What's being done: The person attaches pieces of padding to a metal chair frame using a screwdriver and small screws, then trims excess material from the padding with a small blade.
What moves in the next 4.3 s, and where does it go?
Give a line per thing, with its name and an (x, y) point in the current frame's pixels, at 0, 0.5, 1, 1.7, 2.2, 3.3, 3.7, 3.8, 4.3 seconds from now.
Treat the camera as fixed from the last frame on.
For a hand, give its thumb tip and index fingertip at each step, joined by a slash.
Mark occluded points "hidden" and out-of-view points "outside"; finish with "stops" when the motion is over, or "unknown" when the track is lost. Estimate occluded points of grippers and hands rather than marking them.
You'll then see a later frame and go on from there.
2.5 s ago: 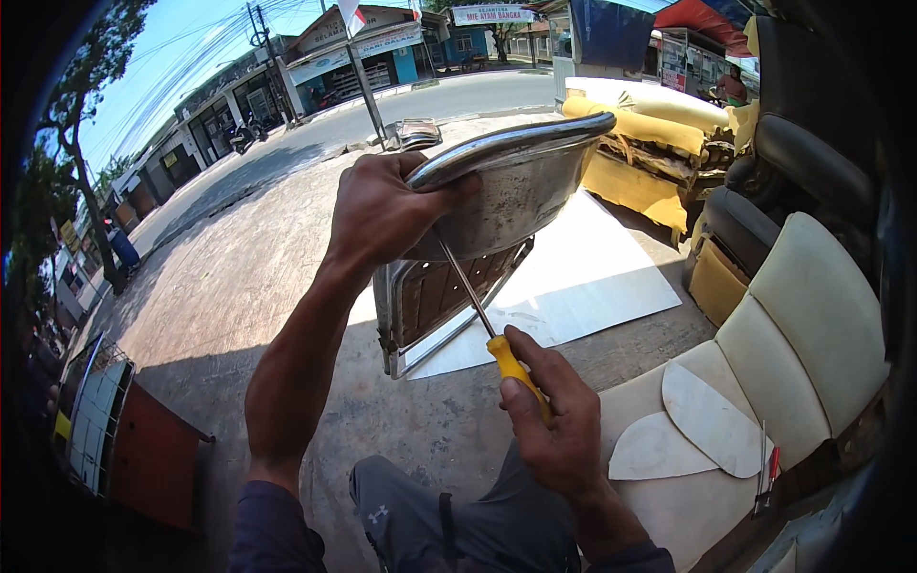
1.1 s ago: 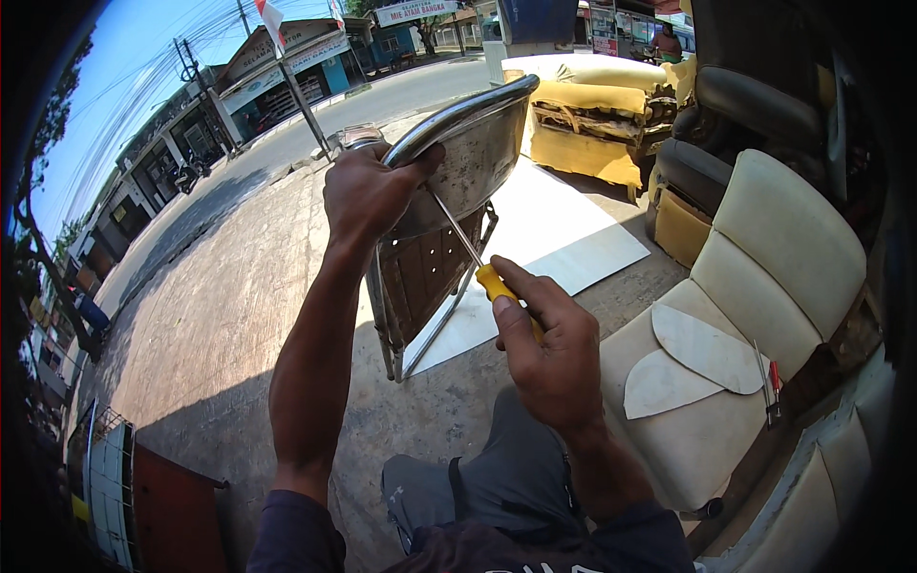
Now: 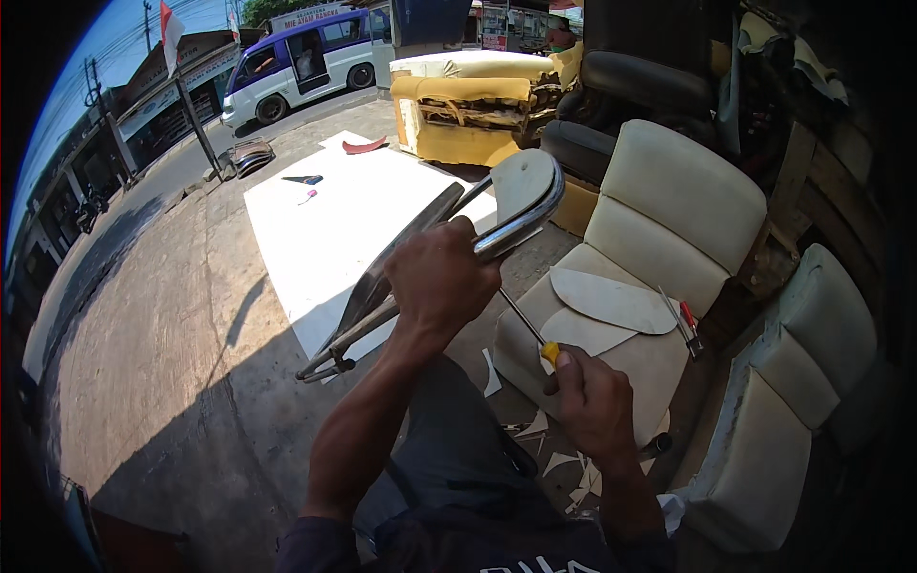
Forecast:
chrome folding chair with plywood backrest: (405, 255) (483, 318) (503, 338) (500, 343) (495, 346) (485, 347) stops
yellow-handled screwdriver: (549, 350) (572, 457) (572, 482) (626, 461) (671, 439) (572, 408) (575, 410) (578, 411) (631, 400)
left hand: (485, 257)/(464, 249) (566, 384)/(561, 380) (567, 428)/(563, 427) (566, 432)/(566, 423) (526, 443)/(547, 411) (527, 447)/(542, 417) (529, 448)/(543, 418) (528, 446)/(544, 416) (559, 452)/(572, 412)
right hand: (555, 368)/(556, 340) (564, 466)/(565, 468) (567, 488)/(575, 477) (565, 480)/(571, 468) (680, 442)/(681, 433) (584, 411)/(577, 409) (584, 416)/(580, 413) (583, 416)/(580, 411) (626, 387)/(619, 384)

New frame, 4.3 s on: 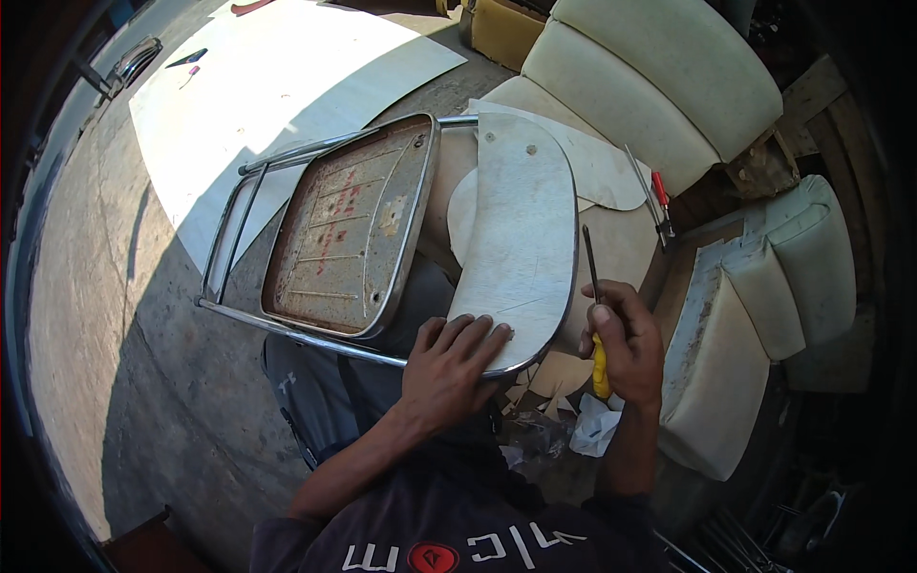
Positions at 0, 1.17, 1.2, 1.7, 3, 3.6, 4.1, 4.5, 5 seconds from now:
chrome folding chair with plywood backrest: (368, 229) (503, 221) (505, 220) (529, 229) (304, 225) (292, 248) (286, 279) stops
yellow-handled screwdriver: (599, 332) (545, 350) (547, 350) (509, 316) hidden hidden hidden hidden (441, 458)
small plywood chip: hidden hidden hidden hidden hidden (456, 324) (406, 364) (368, 362) (344, 373)
left hand: (490, 380)/(508, 329) (475, 303)/(504, 247) (476, 304)/(506, 247) (477, 313)/(494, 243) (356, 366)/(344, 320) (411, 379)/(369, 345) (334, 385)/(338, 380) (352, 384)/(352, 381) (359, 384)/(356, 379)
right hand: (594, 312)/(582, 301) (511, 335)/(515, 310) (512, 333)/(517, 307) (496, 322)/(497, 302) (530, 425)/(535, 417) (460, 326)/(457, 319) (404, 359)/(400, 357) (367, 362)/(369, 360) (345, 369)/(343, 367)

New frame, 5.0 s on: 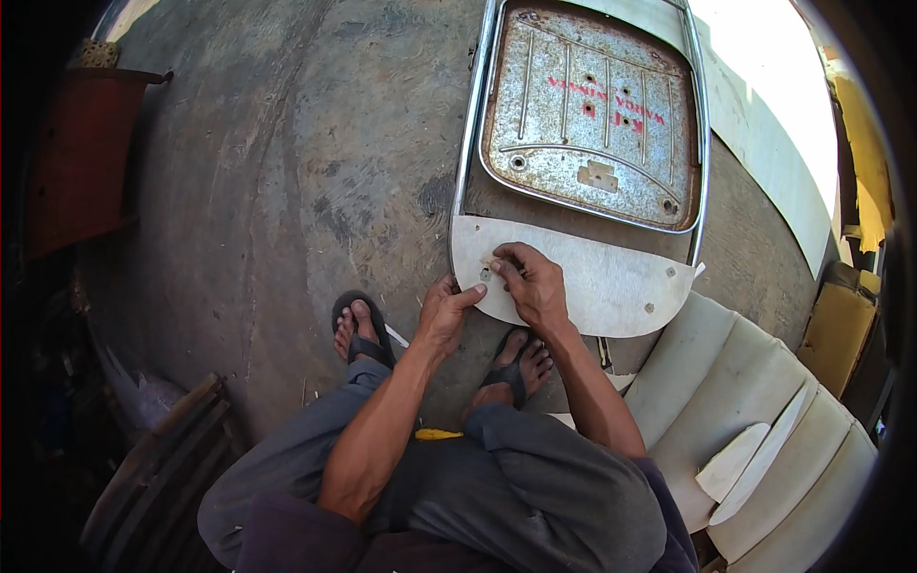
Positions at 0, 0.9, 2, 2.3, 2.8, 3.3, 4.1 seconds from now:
small plywood chip: (493, 264) (490, 266) (488, 261) (486, 258) (482, 264) (517, 266) (539, 252)
right hand: (500, 265)/(500, 257) (497, 267)/(493, 256) (496, 262)/(497, 253) (494, 259)/(496, 251) (492, 263)/(490, 255) (523, 270)/(523, 261) (481, 280)/(488, 270)

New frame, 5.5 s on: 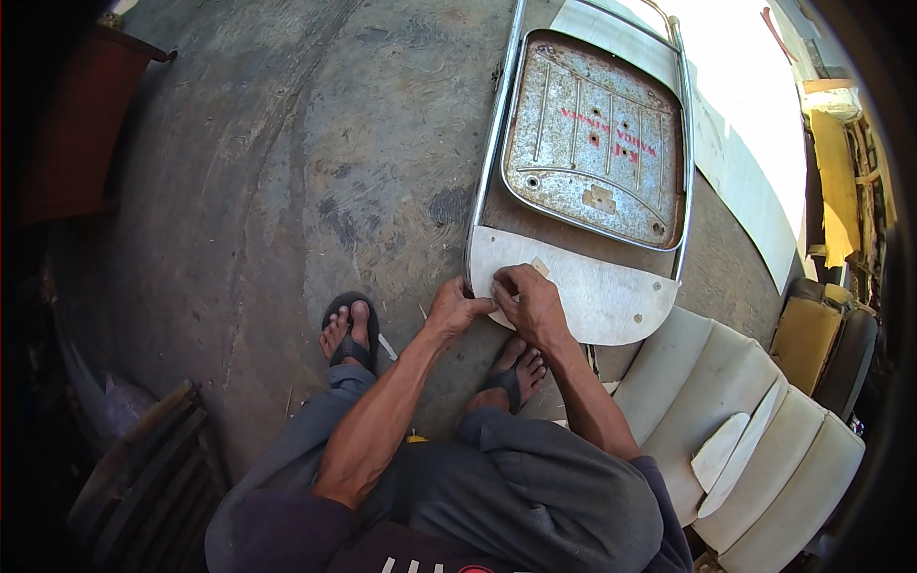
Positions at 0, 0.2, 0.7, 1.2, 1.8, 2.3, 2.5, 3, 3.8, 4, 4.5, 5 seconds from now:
left hand: (491, 306)/(491, 286) (492, 304)/(492, 286) (494, 302)/(492, 286) (493, 301)/(492, 282) (493, 302)/(494, 282) (490, 301)/(491, 284) (489, 301)/(489, 284) (490, 294)/(490, 287) (475, 254)/(474, 248) (468, 261)/(473, 252) (465, 261)/(468, 257) (461, 266)/(472, 266)
right hand: (497, 290)/(500, 279) (500, 289)/(506, 280) (505, 293)/(502, 278) (501, 292)/(501, 279) (503, 290)/(499, 282) (512, 287)/(503, 275) (517, 288)/(506, 277) (511, 291)/(502, 285) (474, 317)/(502, 249) (471, 310)/(504, 235) (472, 310)/(503, 247) (499, 294)/(507, 280)

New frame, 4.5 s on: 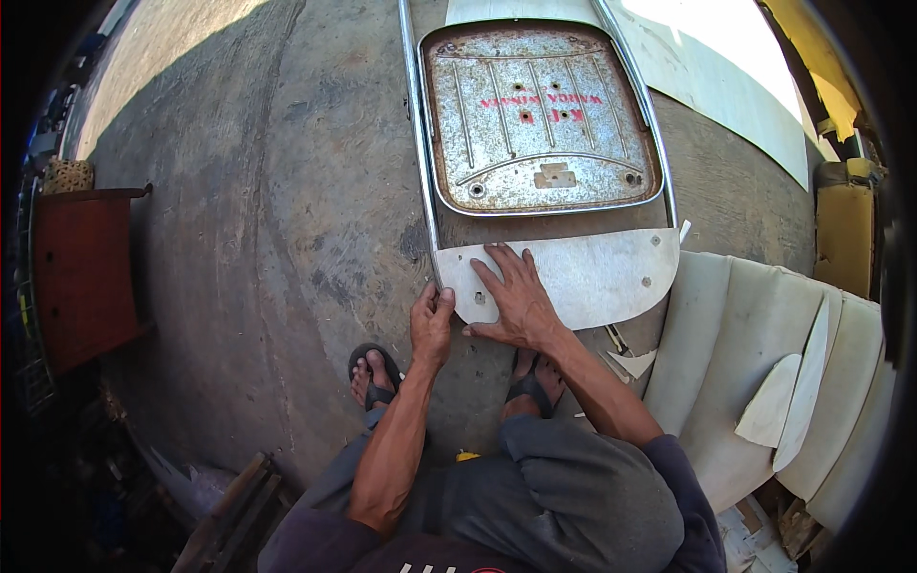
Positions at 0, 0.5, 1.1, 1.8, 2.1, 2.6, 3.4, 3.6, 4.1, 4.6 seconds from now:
chrome folding chair with plywood backrest: (545, 139) (547, 141) (541, 143) (597, 175) (614, 257) (674, 398) (680, 338) (679, 321) (675, 315) (662, 330)
yellow-handled screwdriver: (466, 456) (466, 456) (475, 458) (485, 460) (489, 473) (512, 509) (535, 522) (536, 524) (537, 515) (528, 515)
left hand: (449, 287)/(456, 280) (447, 292)/(463, 287) (442, 298)/(477, 290) (474, 285)/(515, 291) (529, 392)/(549, 390) (648, 460)/(655, 446) (650, 465)/(664, 449) (649, 463)/(663, 448) (646, 462)/(662, 447) (633, 461)/(644, 450)
right hand: (472, 330)/(481, 261) (489, 308)/(491, 292) (565, 436)/(580, 426) (489, 459)/(511, 461) (499, 461)/(511, 462) (502, 504)/(527, 477) (536, 510)/(565, 478) (535, 512)/(564, 478) (537, 503)/(561, 469) (526, 500)/(535, 477)

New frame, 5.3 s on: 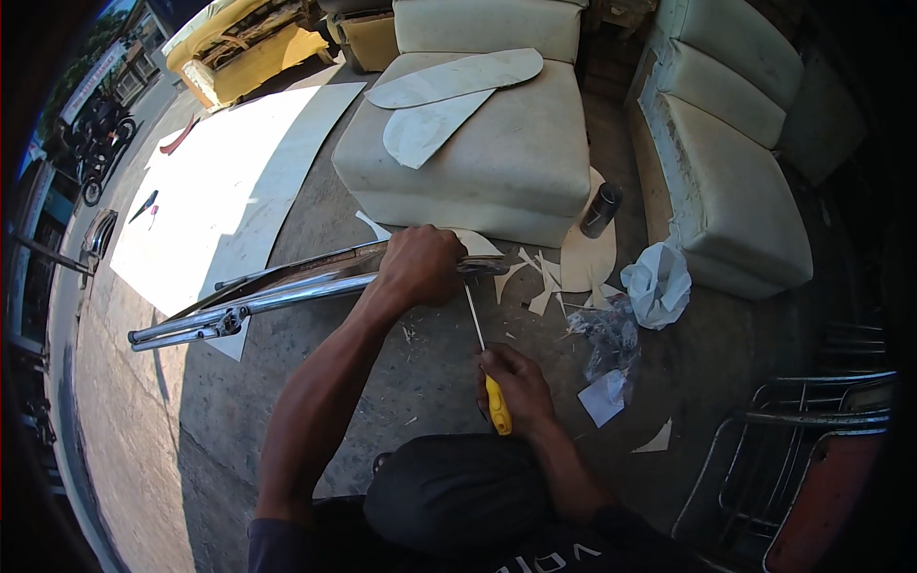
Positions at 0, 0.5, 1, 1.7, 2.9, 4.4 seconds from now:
chrome folding chair with plywood backrest: (315, 279) (314, 283) (328, 288) (340, 294) (347, 333) (350, 342)
yellow-handled screwdriver: (487, 367) (487, 368) (495, 352) (501, 391) (563, 337) (543, 385)
left hand: (441, 278)/(450, 267) (440, 287)/(446, 279) (443, 301)/(449, 289) (455, 336)/(461, 324) (466, 395)/(470, 375) (467, 418)/(439, 389)
right hand: (489, 350)/(477, 349) (479, 340)/(469, 353) (484, 346)/(494, 350) (480, 357)/(478, 361) (561, 338)/(568, 321) (485, 351)/(481, 339)

